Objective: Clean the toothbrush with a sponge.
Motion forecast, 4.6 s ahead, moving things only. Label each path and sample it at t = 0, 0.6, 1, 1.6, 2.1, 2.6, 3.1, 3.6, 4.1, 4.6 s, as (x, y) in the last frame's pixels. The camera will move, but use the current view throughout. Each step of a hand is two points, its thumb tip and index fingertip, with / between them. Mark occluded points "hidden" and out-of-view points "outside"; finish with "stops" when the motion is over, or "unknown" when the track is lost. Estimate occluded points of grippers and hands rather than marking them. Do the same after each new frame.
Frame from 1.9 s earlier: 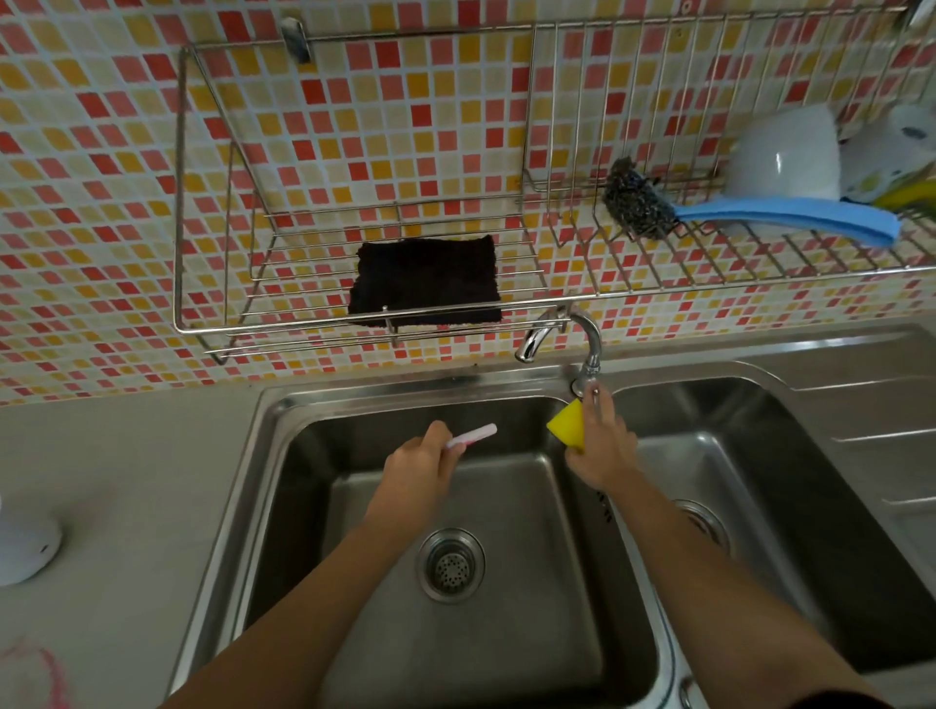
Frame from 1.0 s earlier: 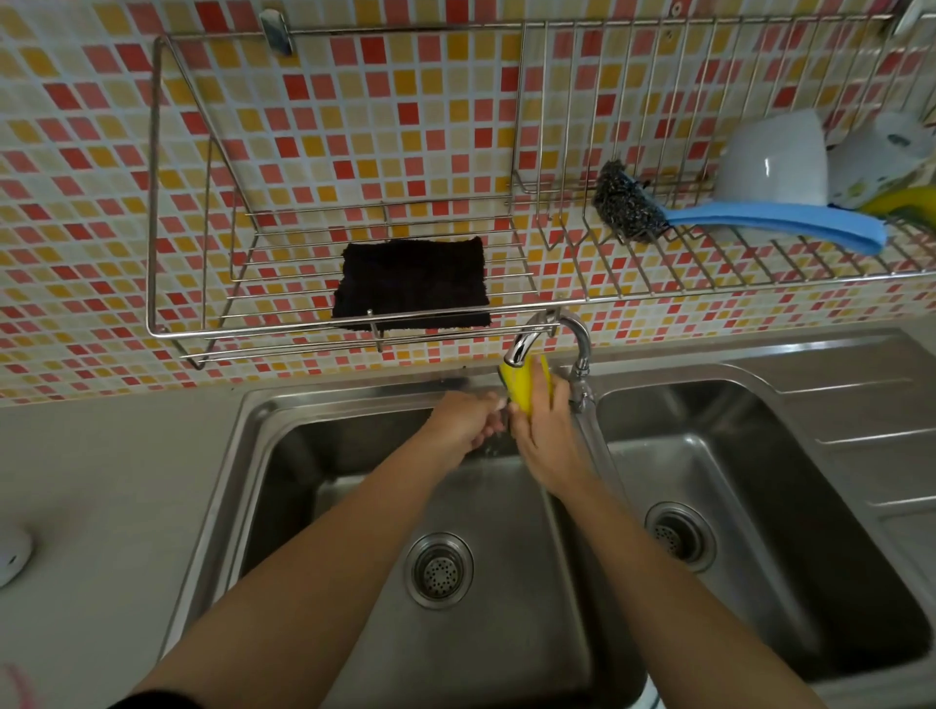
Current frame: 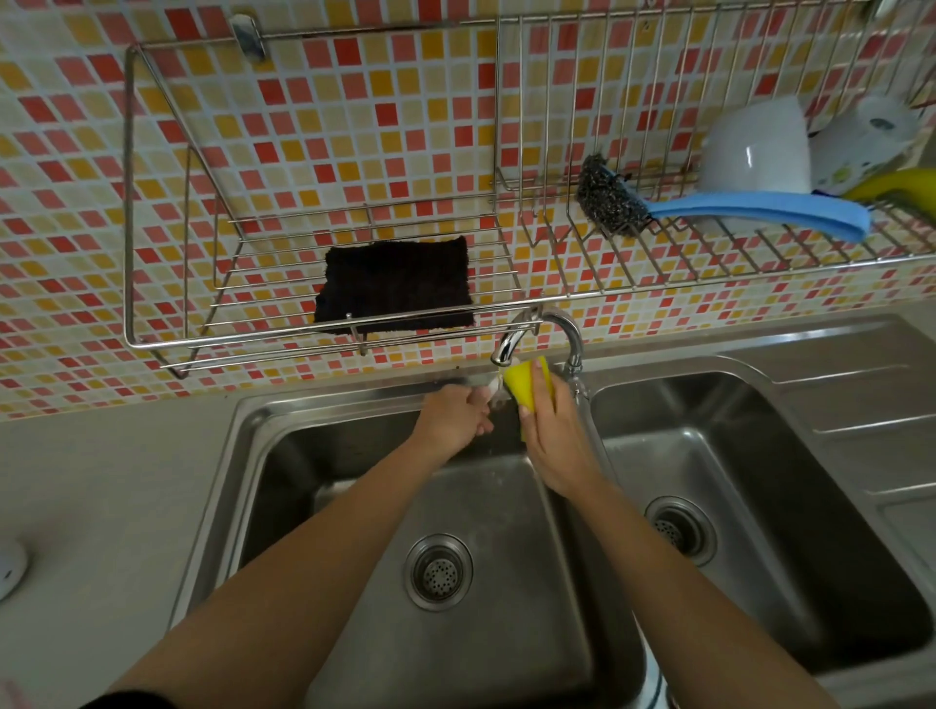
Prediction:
small white and pink toothbrush: (491, 389) (493, 406) (492, 381) (478, 390) (482, 394) (499, 389) (489, 397) (441, 396) (434, 457) (436, 462)
yellow sponge with green scouring side: (524, 382) (520, 389) (534, 376) (509, 388) (511, 388) (540, 383) (518, 384) (495, 405) (490, 462) (560, 429)
left hand: (483, 387)/(489, 417) (482, 414)/(489, 404) (484, 384)/(484, 382) (478, 389)/(483, 386) (481, 389)/(490, 391) (494, 393)/(498, 402) (484, 390)/(493, 407) (423, 401)/(420, 423) (418, 453)/(404, 466) (416, 462)/(403, 486)
right hand: (525, 401)/(538, 355) (522, 410)/(538, 364) (525, 393)/(546, 355) (499, 421)/(535, 373) (509, 417)/(549, 373) (522, 411)/(563, 369) (502, 403)/(527, 355) (505, 378)/(493, 384) (487, 462)/(499, 481) (555, 434)/(565, 415)

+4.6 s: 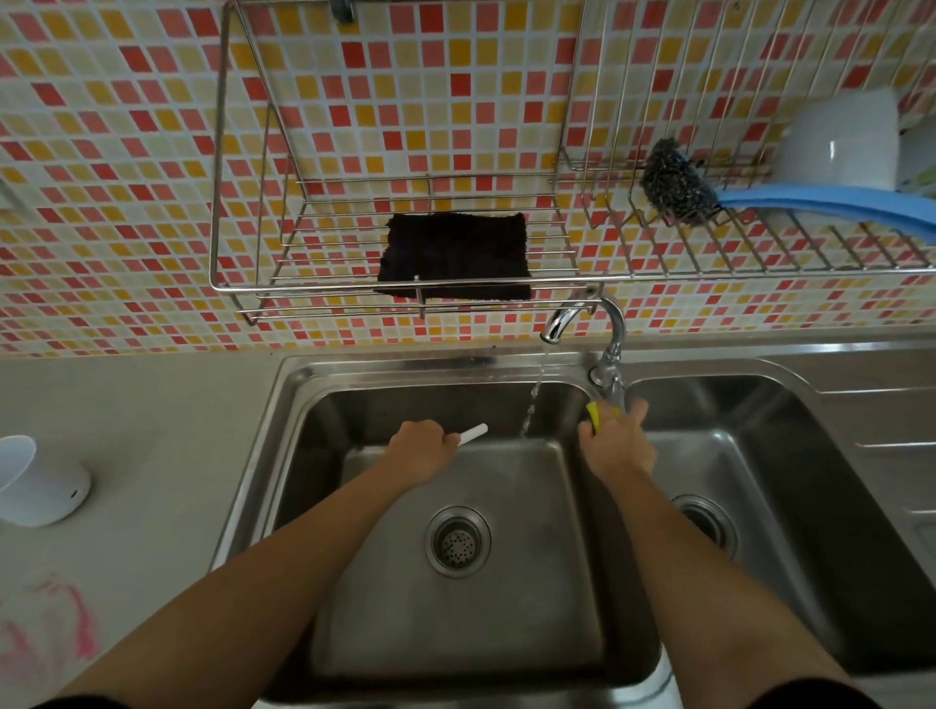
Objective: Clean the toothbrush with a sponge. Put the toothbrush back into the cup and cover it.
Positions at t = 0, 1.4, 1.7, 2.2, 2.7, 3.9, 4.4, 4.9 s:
small white and pink toothbrush: (471, 434) (377, 482) (308, 495) (204, 469) (169, 458) outside (6, 470) hidden
yellow sponge with green scouring side: (594, 415) (488, 477) (437, 476) (304, 225) (295, 253) stops
left hand: (452, 431)/(436, 453) (379, 489)/(376, 484) (303, 470)/(305, 464) (198, 443)/(201, 440) (149, 435)/(152, 439) outside outside/(14, 447) outside
right hand: (589, 419)/(599, 403) (488, 471)/(489, 494) (461, 422)/(436, 415) (283, 194)/(318, 162) (235, 171)/(260, 168) outside/(34, 452) outside/(34, 454) (2, 532)/(57, 461)

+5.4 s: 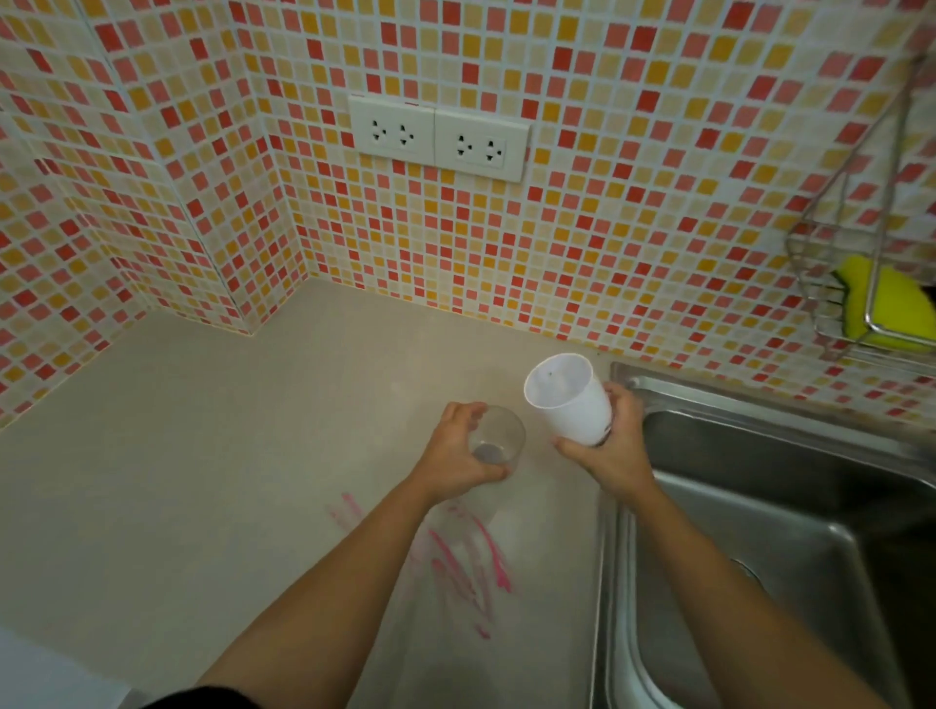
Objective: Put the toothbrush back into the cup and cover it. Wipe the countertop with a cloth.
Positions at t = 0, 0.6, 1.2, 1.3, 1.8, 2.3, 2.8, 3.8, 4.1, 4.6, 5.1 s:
white cylindrical cup cover: (569, 399) (528, 420) (519, 430) (513, 432) (514, 419) (511, 430) stops
clear plastic cup: (496, 439) (489, 451) (490, 457) (488, 457) (489, 462) (491, 471) hidden hidden hidden hidden hidden
black cloth: (930, 297) (930, 297) (930, 297) (930, 297) (930, 297) (930, 297) (930, 297) (929, 339) (901, 327) (907, 323) (910, 221)
left hand: (509, 472)/(486, 408) (514, 487)/(493, 425) (513, 487)/(496, 425) (514, 487)/(497, 428) (512, 488)/(497, 430) (494, 491)/(485, 425) (458, 462)/(461, 406) outside outside outside outside
right hand: (549, 446)/(596, 392) (562, 442)/(521, 376) (550, 450)/(498, 384) (539, 454)/(491, 375) (507, 443)/(534, 374) (507, 460)/(525, 398) (517, 462)/(552, 391) outside outside outside outside

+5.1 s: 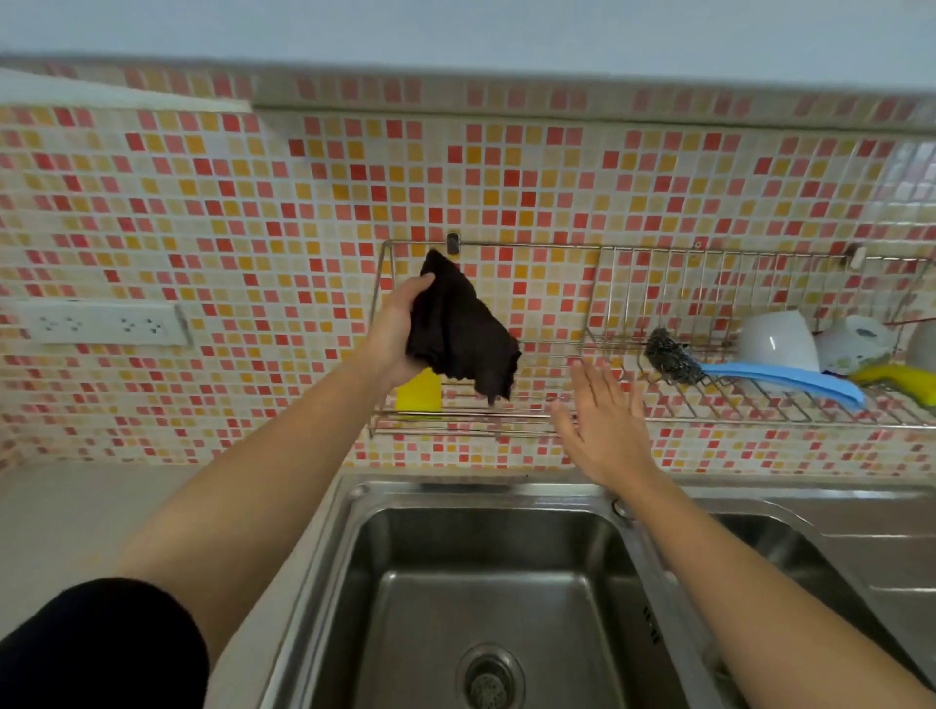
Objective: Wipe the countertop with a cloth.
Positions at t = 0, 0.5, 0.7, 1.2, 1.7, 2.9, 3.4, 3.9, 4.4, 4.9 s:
white cylindrical cup cover: (144, 580) (144, 580) (144, 580) (144, 580) (144, 580) (181, 510) (174, 517) (182, 528) (169, 539) (182, 531)
black cloth: (459, 329) (92, 642) outside outside outside (110, 706) (155, 700) outside outside outside
left hand: (435, 286)/(457, 296) (64, 576)/(89, 607) outside/(24, 626) outside/(173, 675) outside (106, 705)/(126, 685) outside/(175, 703) outside outside outside
right hand: (554, 401)/(570, 363) (253, 631)/(277, 586) (204, 679)/(244, 627) (210, 679)/(251, 624) (210, 662)/(257, 614) (150, 577)/(223, 500) (146, 585)/(218, 505) (157, 591)/(222, 520) (141, 589)/(222, 534) (145, 574)/(233, 528)

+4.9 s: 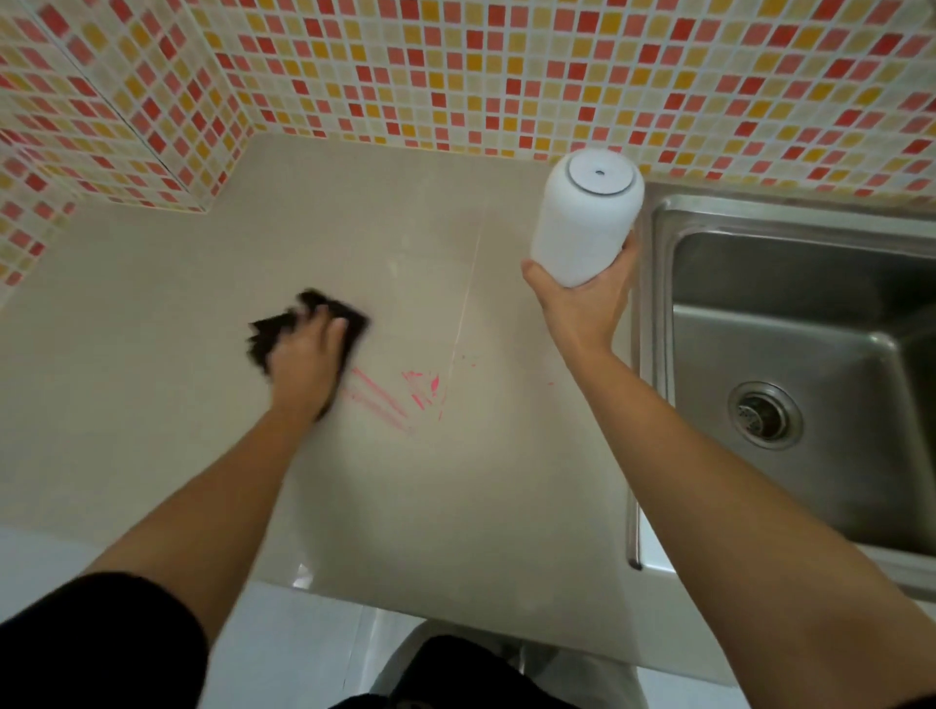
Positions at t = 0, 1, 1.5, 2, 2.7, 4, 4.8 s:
white cylindrical cup cover: (586, 216) (608, 187) (622, 210) (620, 214) (528, 241) (476, 218) (610, 193)
black cloth: (309, 339) (365, 355) (411, 413) (501, 445) (463, 452) (408, 500) (508, 409)
left hand: (335, 320)/(318, 317) (402, 347)/(391, 327) (448, 416)/(443, 394) (542, 469)/(540, 447) (507, 495)/(508, 468) (440, 529)/(445, 505) (531, 444)/(542, 430)
right hand: (525, 265)/(611, 224) (539, 247)/(625, 199) (556, 263)/(643, 216) (554, 268)/(640, 222) (469, 291)/(549, 248) (427, 266)/(505, 224) (559, 237)/(630, 187)

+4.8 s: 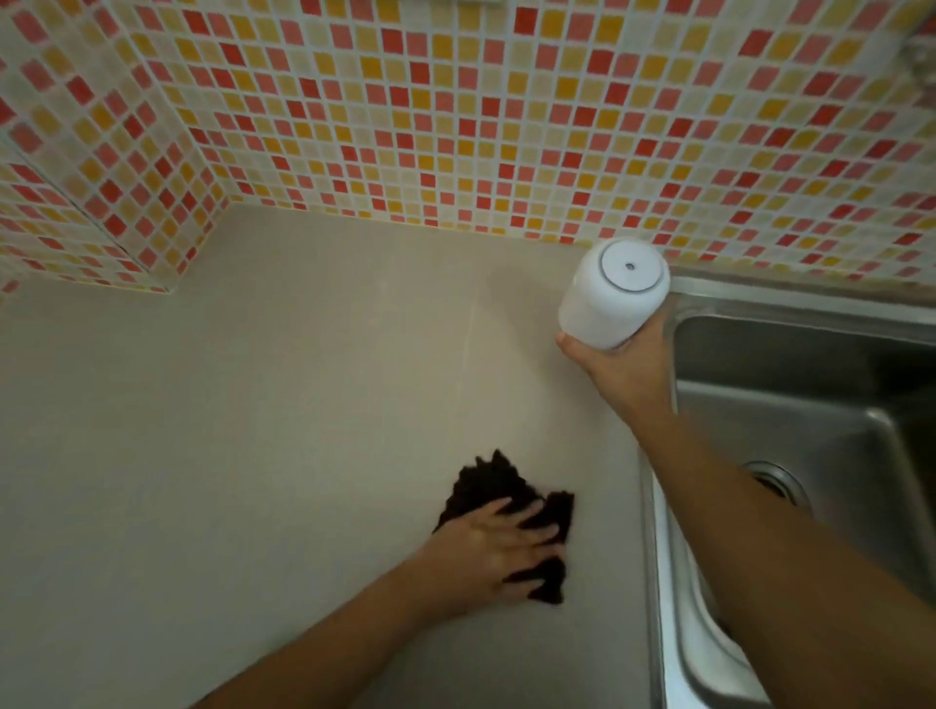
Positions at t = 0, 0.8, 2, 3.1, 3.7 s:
white cylindrical cup cover: (614, 292) (581, 273) stops
black cloth: (507, 526) (444, 501) (591, 593) outside outside
left hand: (536, 574)/(546, 551) (471, 544)/(483, 511) (655, 651)/(649, 613) outside outside
right hand: (560, 335)/(632, 282) (597, 353)/(643, 313) (644, 401)/(654, 361) outside outside

